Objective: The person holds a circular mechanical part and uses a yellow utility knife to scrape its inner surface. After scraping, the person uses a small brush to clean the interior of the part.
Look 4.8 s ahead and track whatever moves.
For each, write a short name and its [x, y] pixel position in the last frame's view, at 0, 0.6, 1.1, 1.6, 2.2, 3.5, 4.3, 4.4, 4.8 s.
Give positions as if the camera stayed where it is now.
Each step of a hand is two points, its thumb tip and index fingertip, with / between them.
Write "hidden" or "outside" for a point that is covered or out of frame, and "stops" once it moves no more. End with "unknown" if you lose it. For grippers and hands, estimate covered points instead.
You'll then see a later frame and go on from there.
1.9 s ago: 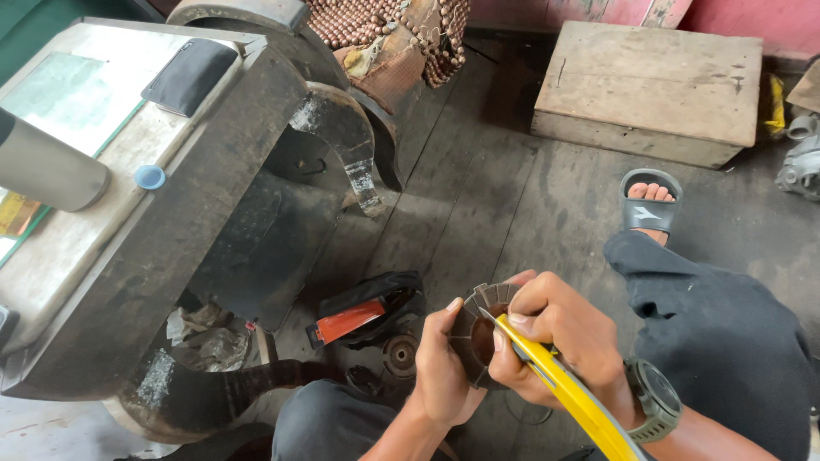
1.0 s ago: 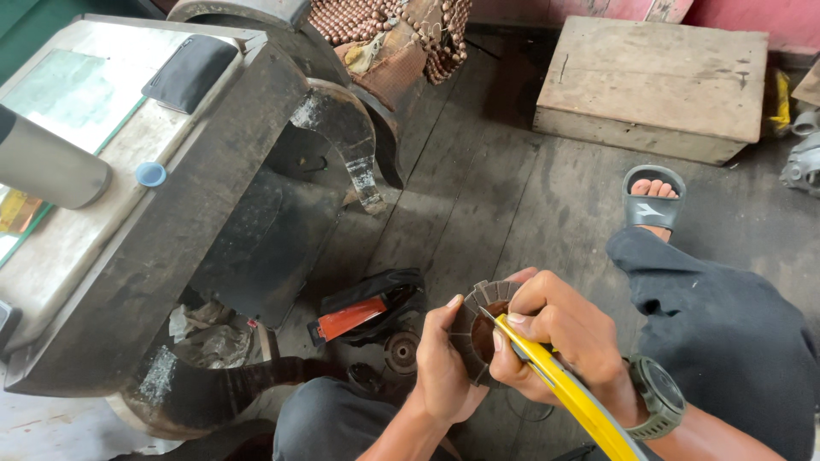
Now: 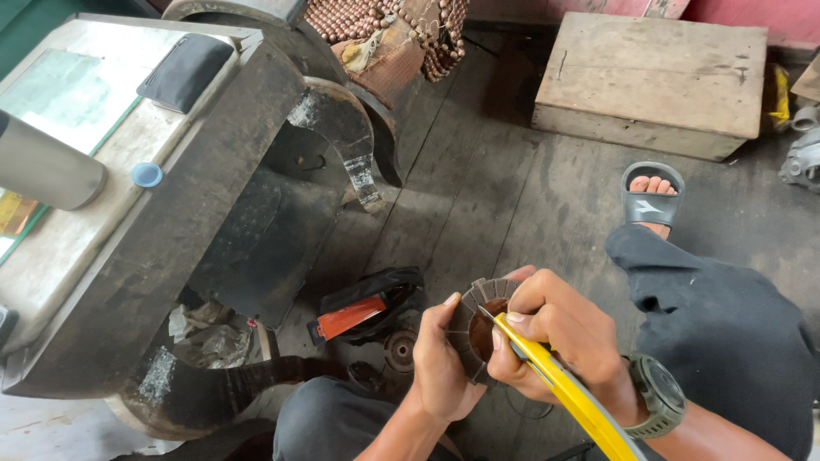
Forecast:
grooved metal ring (clutch plate): [488, 330] [490, 330] [493, 331] [500, 327] [500, 314] [491, 321] [531, 322] [535, 321] [531, 329]
yellow utility knife: [564, 387] [567, 380] [612, 371] [661, 354] [698, 267] [568, 333] hidden hidden hidden
left hand: [457, 293]/[536, 289] [460, 292]/[530, 272] [452, 290]/[526, 269] [443, 270]/[535, 273] [452, 268]/[530, 266] [445, 278]/[521, 278] [462, 281]/[500, 299] [463, 288]/[471, 288] [506, 314]/[500, 299]
right hand: [496, 328]/[519, 334] [494, 315]/[515, 323] [530, 330]/[557, 326] [573, 299]/[592, 293] [642, 223]/[638, 227] [571, 357]/[584, 344] [554, 329]/[546, 328] [567, 326]/[555, 323] [565, 327]/[549, 328]

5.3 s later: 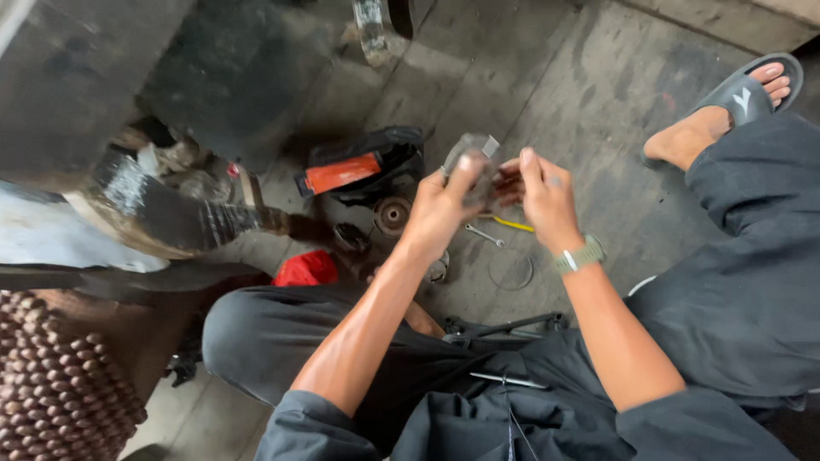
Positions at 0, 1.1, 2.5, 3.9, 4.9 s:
grooved metal ring (clutch plate): [470, 173] [460, 200] [485, 202] [485, 198] [494, 210]
small yellow brush: [510, 223] [521, 159] [508, 178] [507, 179] [541, 166]
left hand: [477, 156]/[489, 157] [405, 179]/[470, 160] [434, 173]/[503, 173] [444, 169]/[502, 159] [449, 170]/[518, 179]
right hand: [529, 150]/[505, 170] [542, 173]/[542, 160] [524, 197]/[529, 199] [519, 198]/[523, 195] [561, 179]/[564, 188]

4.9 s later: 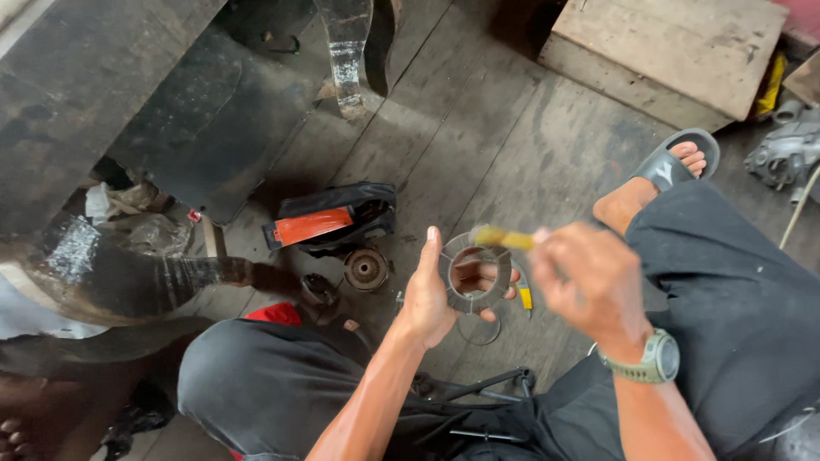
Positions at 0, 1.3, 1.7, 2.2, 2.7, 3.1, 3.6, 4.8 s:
grooved metal ring (clutch plate): [475, 271] [490, 267] [476, 253] [482, 253] [474, 252] [482, 253] [488, 253] [480, 267]
small yellow brush: [523, 242] [514, 252] [508, 257] [506, 257] [513, 260] [516, 263] [521, 267] [532, 271]
left hand: [433, 232]/[498, 243] [458, 237]/[506, 235] [433, 221]/[495, 210] [440, 226]/[499, 211] [420, 224]/[493, 206] [429, 228]/[499, 204] [440, 229]/[504, 204] [451, 224]/[514, 215]
right hand: [539, 248]/[541, 256] [516, 262]/[520, 257] [515, 267]/[521, 274] [511, 272]/[514, 267] [526, 267]/[526, 276] [521, 273]/[521, 270] [527, 275]/[530, 275] [536, 281]/[543, 288]

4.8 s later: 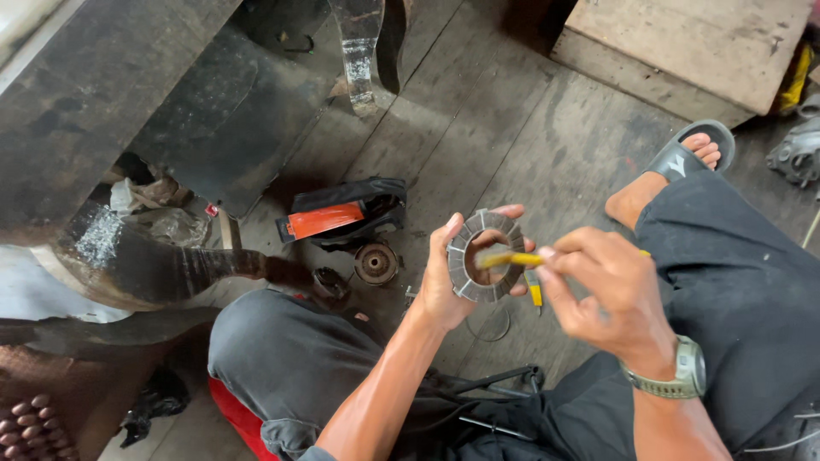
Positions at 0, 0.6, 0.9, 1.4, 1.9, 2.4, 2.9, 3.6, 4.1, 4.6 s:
small yellow brush: [538, 259] [539, 264] [545, 263] [528, 286] [531, 301] [561, 263] [531, 293] [534, 281] [530, 299] [536, 303]
left hand: [458, 213]/[522, 205] [469, 215]/[530, 223] [467, 213]/[529, 224] [471, 215]/[533, 231] [471, 214]/[533, 232] [469, 212]/[532, 231] [459, 210]/[527, 222] [468, 213]/[533, 242] stops
right hand: [542, 268]/[549, 276] [540, 275]/[546, 277] [550, 268]/[553, 267] [531, 295]/[532, 299] [523, 313]/[531, 304] [559, 269]/[571, 267] [524, 301]/[532, 294] [527, 288]/[540, 291] [523, 306]/[528, 303] [526, 310]/[532, 306]

